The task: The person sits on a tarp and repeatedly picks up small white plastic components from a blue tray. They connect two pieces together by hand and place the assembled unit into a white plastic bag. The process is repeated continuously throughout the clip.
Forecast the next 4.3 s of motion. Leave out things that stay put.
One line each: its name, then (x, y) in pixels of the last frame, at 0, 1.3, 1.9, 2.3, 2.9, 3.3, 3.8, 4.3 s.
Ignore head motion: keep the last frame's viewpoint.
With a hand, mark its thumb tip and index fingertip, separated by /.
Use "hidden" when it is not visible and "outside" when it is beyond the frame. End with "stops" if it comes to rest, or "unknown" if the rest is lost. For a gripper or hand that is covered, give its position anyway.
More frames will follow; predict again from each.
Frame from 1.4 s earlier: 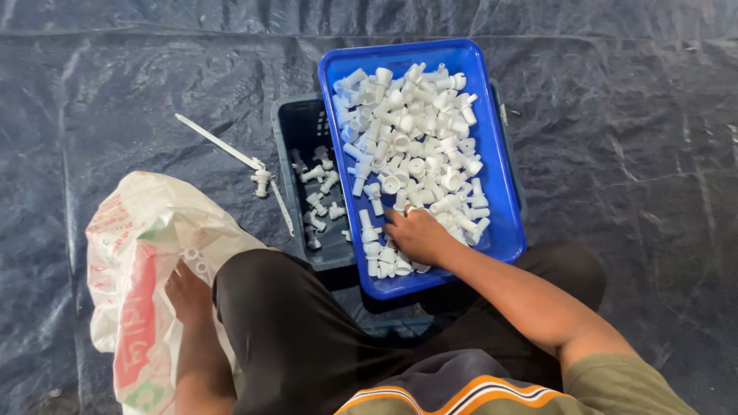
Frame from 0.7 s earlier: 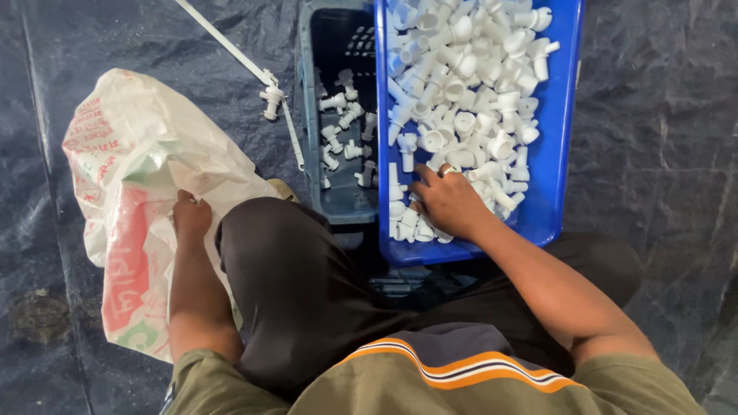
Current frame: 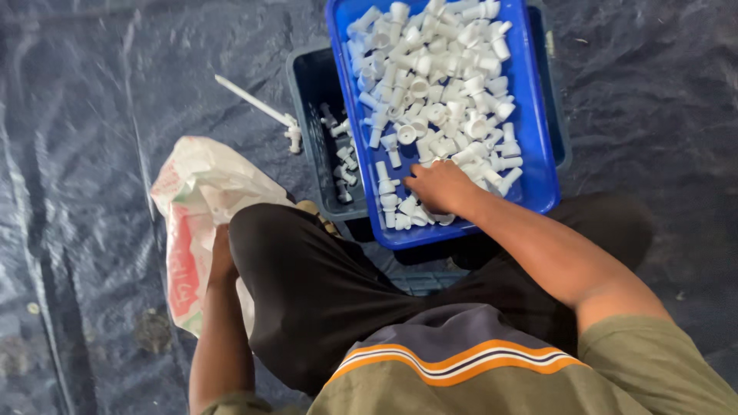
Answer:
white plastic bag with red print: (202, 219) (227, 201) (189, 204) (172, 245) (245, 223) (218, 223) (194, 209) (194, 209)
white plastic tap body: hidden hidden hidden hidden hidden hidden (439, 174) (446, 157)
left hand: (250, 220)/(245, 220) (420, 102)/(403, 90) (234, 225)/(238, 223) (241, 202)/(236, 202) (230, 189)/(224, 187) (243, 189)/(236, 184) (233, 214)/(240, 222) (410, 150)/(397, 148)
right hand: (427, 192)/(415, 185) (421, 189)/(414, 185) (422, 192)/(412, 183) (412, 201)/(396, 191) (454, 190)/(440, 172) (435, 177)/(426, 161) (454, 172)/(436, 158) (452, 167)/(450, 145)

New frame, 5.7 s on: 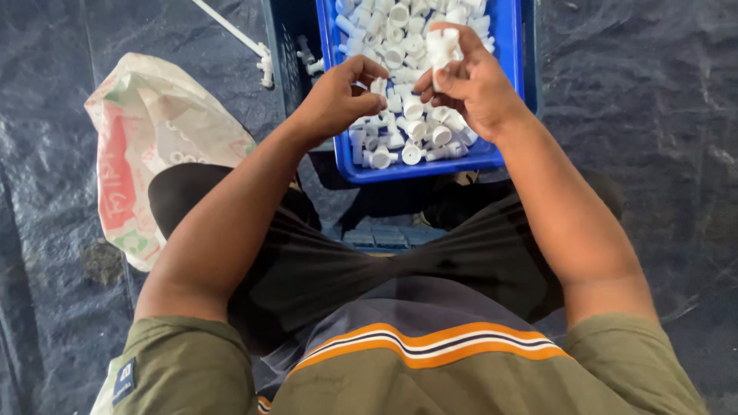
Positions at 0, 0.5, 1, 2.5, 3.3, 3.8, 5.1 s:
white plastic tap body: (443, 50) (409, 62) (373, 75) (373, 90) (380, 90) (387, 85) (381, 88)
white plastic ring nut: (379, 89) (354, 91) (338, 95) (347, 87) (354, 84) (361, 82) (355, 87)
left hand: (380, 102)/(381, 78) (361, 106)/(360, 77) (343, 109)/(349, 84) (344, 73)/(355, 88) (327, 32)/(332, 32) (352, 65)/(351, 62) (361, 89)/(359, 78)
right hand: (436, 74)/(437, 31) (390, 79)/(406, 53) (366, 95)/(365, 60) (377, 108)/(383, 73) (386, 98)/(390, 94) (390, 97)/(398, 91) (386, 97)/(392, 87)

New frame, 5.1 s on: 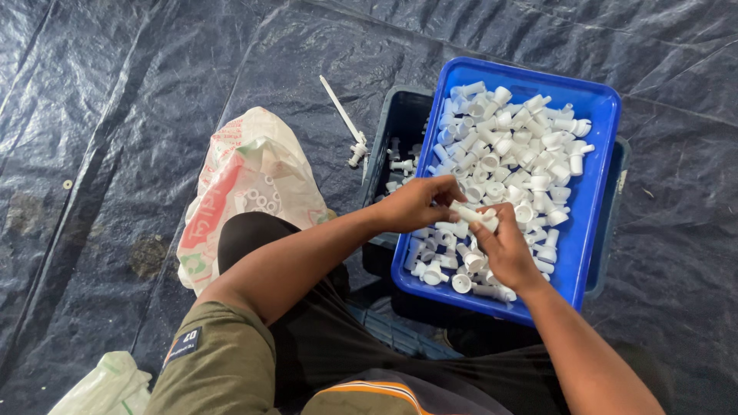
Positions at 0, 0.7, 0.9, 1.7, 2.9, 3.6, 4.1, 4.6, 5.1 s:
left hand: (463, 213)/(461, 203) (459, 194)/(454, 201) (462, 214)/(463, 200) (463, 213)/(466, 203) (466, 208)/(464, 212) (464, 215)/(456, 205) (466, 226)/(466, 209) (463, 196)/(456, 216) (468, 222)/(465, 203)
right hand: (474, 222)/(479, 216) (473, 225)/(482, 211) (479, 217)/(481, 211) (479, 221)/(482, 214) (468, 234)/(481, 218) (466, 229)/(477, 220) (482, 218)/(476, 224) (462, 233)/(481, 215) (484, 219)/(478, 212)

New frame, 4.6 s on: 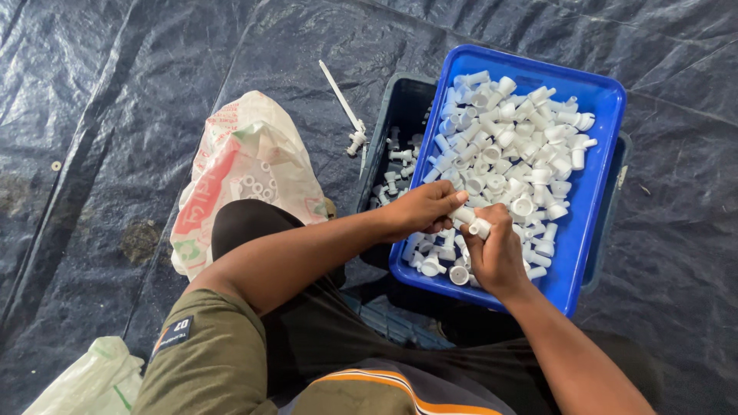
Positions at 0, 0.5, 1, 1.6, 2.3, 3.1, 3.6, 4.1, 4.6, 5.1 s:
white plastic tap body: hidden hidden hidden hidden (444, 207) (467, 199) (458, 203) (466, 212) stops
left hand: (463, 192)/(455, 211) (468, 219)/(466, 199) (464, 213)/(457, 189) (411, 187)/(388, 162) (444, 223)/(439, 197) (448, 206)/(456, 190) (446, 197)/(453, 199) (447, 211)/(468, 195) (448, 209)/(459, 190) (446, 211)/(459, 195)
right hand: (462, 229)/(481, 211) (484, 215)/(478, 208) (467, 225)/(481, 199) (451, 238)/(448, 215) (443, 221)/(446, 193) (459, 207)/(471, 190) (456, 212)/(461, 194) (465, 208)/(461, 218) (457, 213)/(463, 204) (456, 215)/(462, 206)

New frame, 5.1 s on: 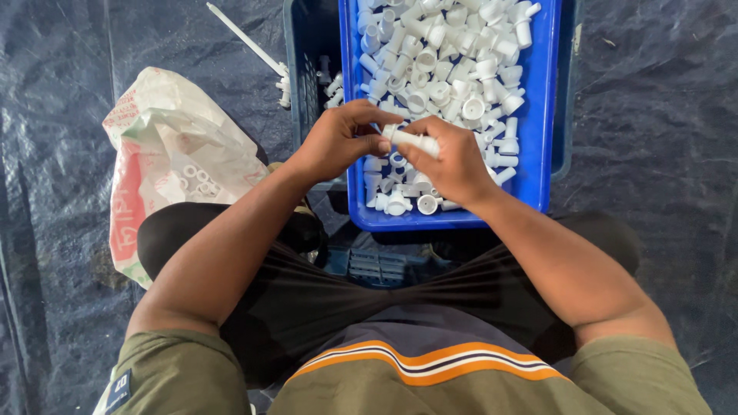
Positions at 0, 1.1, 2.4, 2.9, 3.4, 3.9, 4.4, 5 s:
white plastic tap body: (413, 139) (456, 108) (422, 129) (426, 135) (421, 134) (427, 139) (426, 132) (431, 136)
white plastic ring nut: (390, 133) hidden (400, 123) (399, 128) (400, 124) (407, 132) (403, 122) hidden
left hand: (390, 146)/(400, 122) (388, 156)/(399, 146) (398, 130)/(406, 112) (398, 141)/(404, 117) (397, 125)/(398, 118) (402, 149)/(401, 132) (400, 122)/(404, 111) (396, 166)/(395, 167)
right hand: (401, 148)/(406, 134) (445, 107)/(444, 104) (416, 142)/(420, 121) (414, 138)/(413, 135) (411, 145)/(416, 124) (418, 136)/(414, 144) (419, 129)/(411, 133) (421, 144)/(427, 126)

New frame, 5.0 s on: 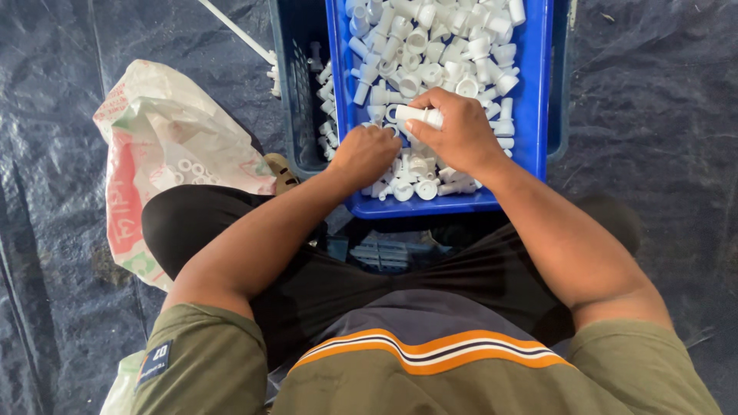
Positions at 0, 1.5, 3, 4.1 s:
white plastic tap body: (420, 116) (401, 119) (413, 124) (430, 129)
left hand: (389, 151)/(388, 151) (379, 100)/(389, 115) (386, 116)/(383, 115) (399, 138)/(411, 119)
right hand: (409, 125)/(415, 106) (401, 133)/(400, 109) (400, 128)/(398, 124) (425, 104)/(430, 106)

